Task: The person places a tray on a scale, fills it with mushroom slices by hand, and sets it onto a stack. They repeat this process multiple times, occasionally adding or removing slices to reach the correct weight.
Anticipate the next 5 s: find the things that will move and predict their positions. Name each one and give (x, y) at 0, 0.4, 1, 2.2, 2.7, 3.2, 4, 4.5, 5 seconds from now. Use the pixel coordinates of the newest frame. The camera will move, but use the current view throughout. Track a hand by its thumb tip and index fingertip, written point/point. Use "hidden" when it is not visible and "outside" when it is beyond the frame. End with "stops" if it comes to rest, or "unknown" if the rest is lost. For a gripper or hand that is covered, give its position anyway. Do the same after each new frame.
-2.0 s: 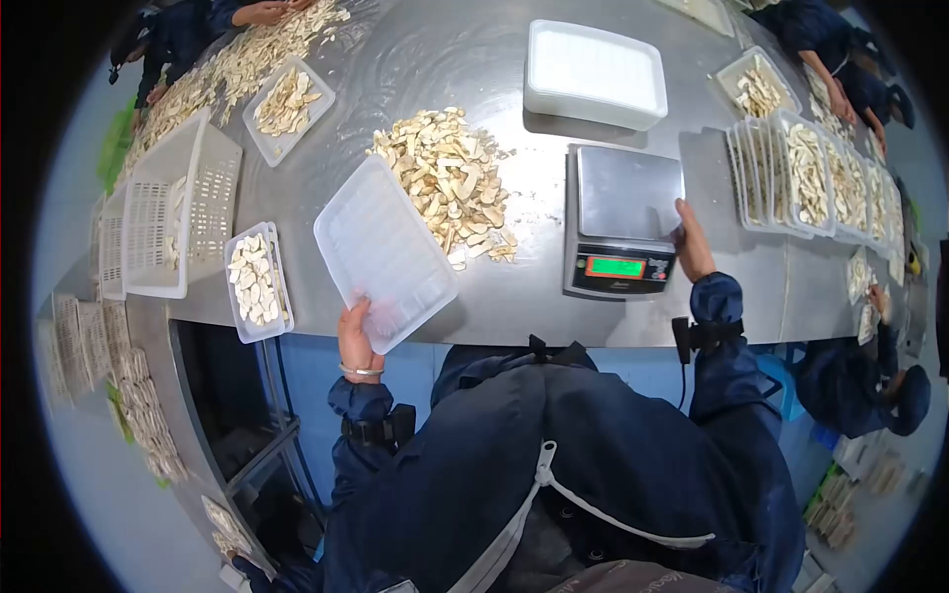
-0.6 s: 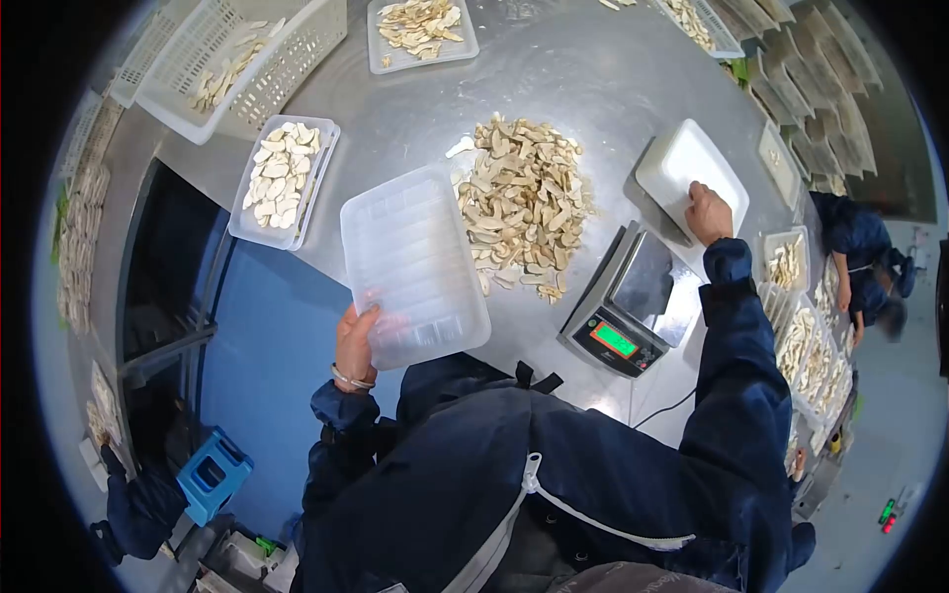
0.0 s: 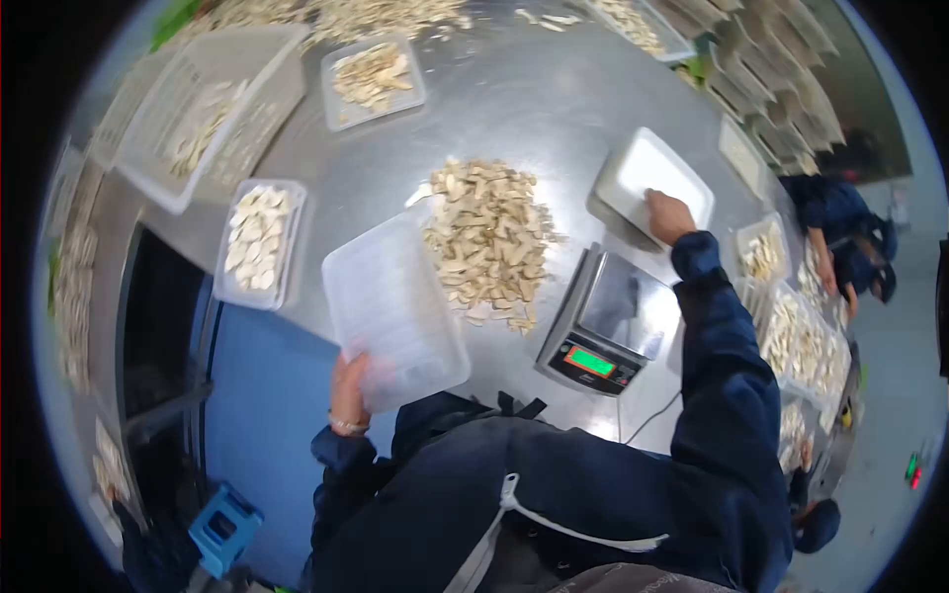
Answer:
clear ribbed plastic tray: (394, 311) (396, 308) (412, 306) (647, 297) stops
clear ribbed plastic tray: (663, 185) (666, 186) (658, 189) (638, 301) stops
left hand: (362, 356)/(366, 337) (363, 352)/(366, 333) (368, 339)/(378, 327) (536, 329)/(535, 307) (503, 332)/(502, 320) (438, 348)/(431, 358) (445, 342)/(441, 356) stops
right hand: (655, 209)/(649, 196) (655, 210)/(651, 200) (697, 187)/(701, 182) (625, 345)/(632, 341) (694, 364)/(709, 352) (623, 382)/(635, 358) (633, 376)/(646, 347) (632, 373)/(649, 349) (652, 370)/(668, 351)

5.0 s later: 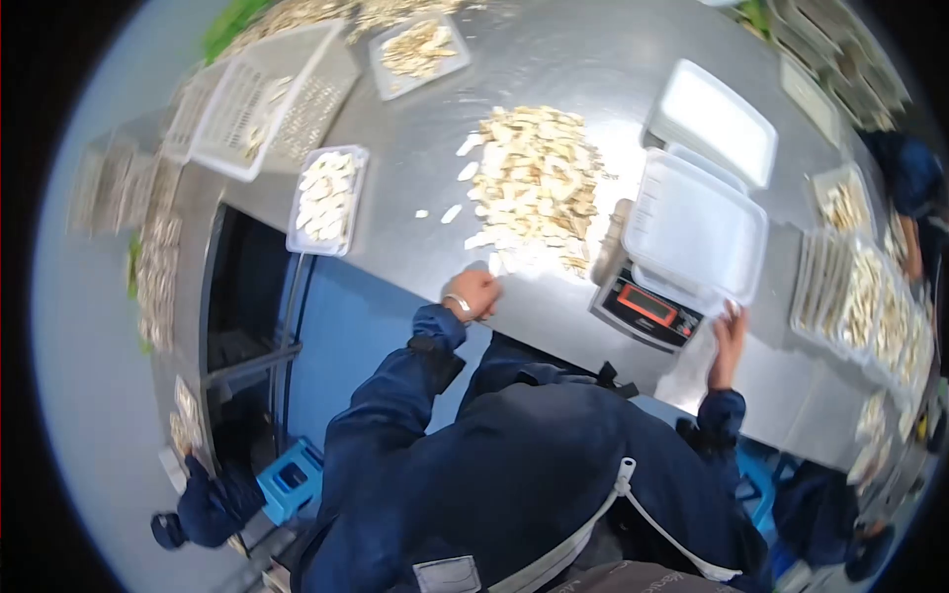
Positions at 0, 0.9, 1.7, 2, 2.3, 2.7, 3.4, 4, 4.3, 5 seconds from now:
clear plastic tray: (328, 199) (328, 199) (328, 200) (359, 183) (391, 186) (427, 193) (777, 179) (772, 196) (770, 189) (731, 121)
batch of pale mushroom slices: (326, 196) (326, 196) (331, 197) (367, 178) (402, 183) (443, 190) (776, 184) (743, 208) (702, 237) (702, 237)
left hand: (497, 286)/(495, 298) (288, 257)/(287, 255) (292, 237)/(293, 237) (305, 224)/(306, 222) (327, 224)/(328, 221) (353, 223)/(354, 219) (407, 227)/(424, 240) (481, 233)/(495, 247) (492, 231)/(506, 247) (535, 226)/(536, 219)
right hand: (719, 323)/(739, 303) (477, 263)/(475, 250) (436, 257)/(437, 245) (384, 202)/(386, 203) (420, 199)/(423, 203) (453, 213)/(460, 218) (802, 240)/(811, 235) (796, 234)/(805, 236) (796, 227)/(805, 221) (790, 147)/(802, 138)

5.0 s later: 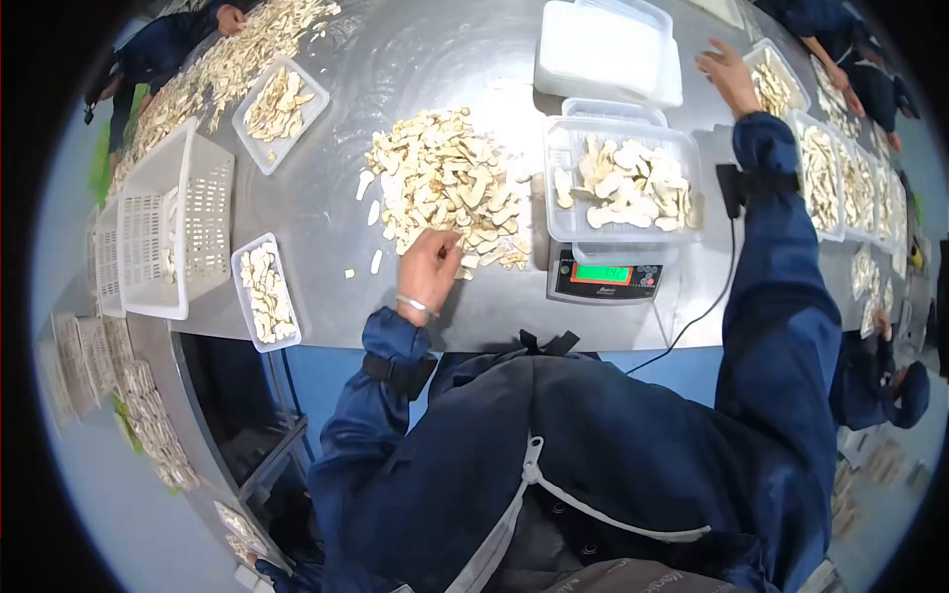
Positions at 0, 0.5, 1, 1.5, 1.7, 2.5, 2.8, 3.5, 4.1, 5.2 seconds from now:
clear ribbed plastic tray: (617, 185) (617, 185) (617, 185) (617, 185) (617, 185) (617, 185) (617, 185) (617, 185) (617, 185) (656, 173)
batch of pale mushroom slices: (630, 184) (630, 184) (630, 184) (630, 184) (630, 184) (630, 184) (630, 184) (630, 184) (620, 186) (590, 209)
long mushroom slice: hidden hidden hidden hidden hidden (494, 180) (473, 182) hidden hidden hidden
left hand: (458, 250)/(457, 241) (505, 218)/(494, 202) (461, 197)/(459, 196) (493, 228)/(492, 218) (495, 229)/(492, 219) (484, 191)/(477, 182) (465, 182)/(474, 186) (481, 200)/(479, 186) (524, 198)/(527, 181) (542, 207)/(540, 197)
right hand: (697, 55)/(706, 40) (758, 251)/(759, 235) (737, 241)/(733, 229) (740, 247)/(736, 235) (740, 251)/(736, 239) (743, 265)/(740, 253) (739, 257)/(735, 246) (724, 236)/(722, 227) (716, 252)/(714, 241) (728, 166)/(726, 147)

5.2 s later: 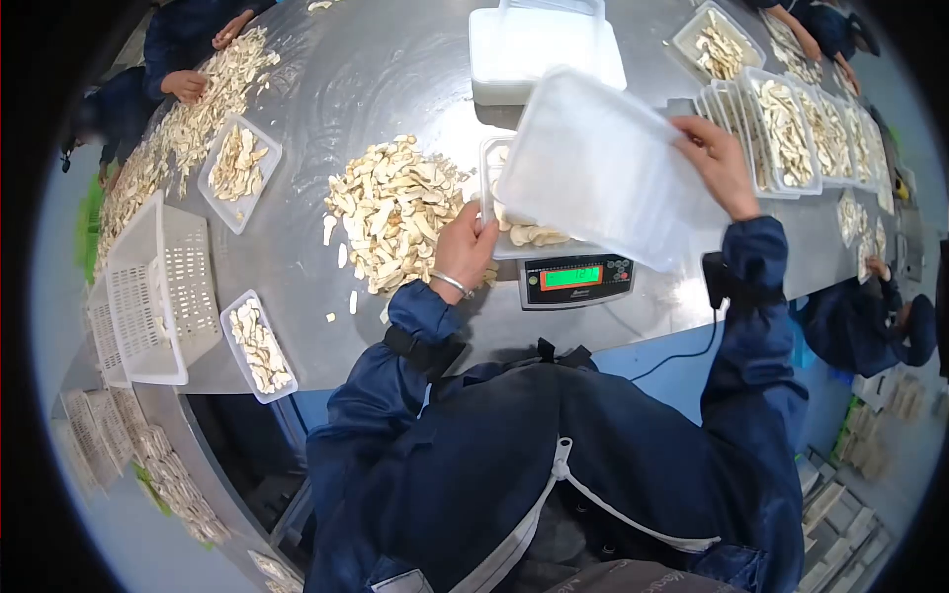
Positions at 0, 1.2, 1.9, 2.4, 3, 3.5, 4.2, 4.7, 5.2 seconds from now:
clear ribbed plastic tray: (601, 168) (563, 189) stops
handful of mushroom slices: hidden hidden hidden (337, 273) (320, 335) (320, 339) (343, 359) (331, 352) (333, 326)
left hand: (494, 224)/(492, 214) (389, 282)/(382, 249) (331, 260)/(354, 263) (325, 279)/(344, 265) (307, 314)/(320, 314) (311, 320)/(321, 330) (336, 334)/(349, 344) (329, 328)/(337, 341) (329, 301)/(340, 316)
right hand: (678, 143)/(673, 124) (421, 249)/(416, 216) (375, 228)/(369, 214) (351, 232)/(355, 230) (325, 234)/(319, 231) (338, 256)/(330, 256) (355, 307)/(348, 303) (359, 311)/(355, 304) (395, 246)/(380, 232)

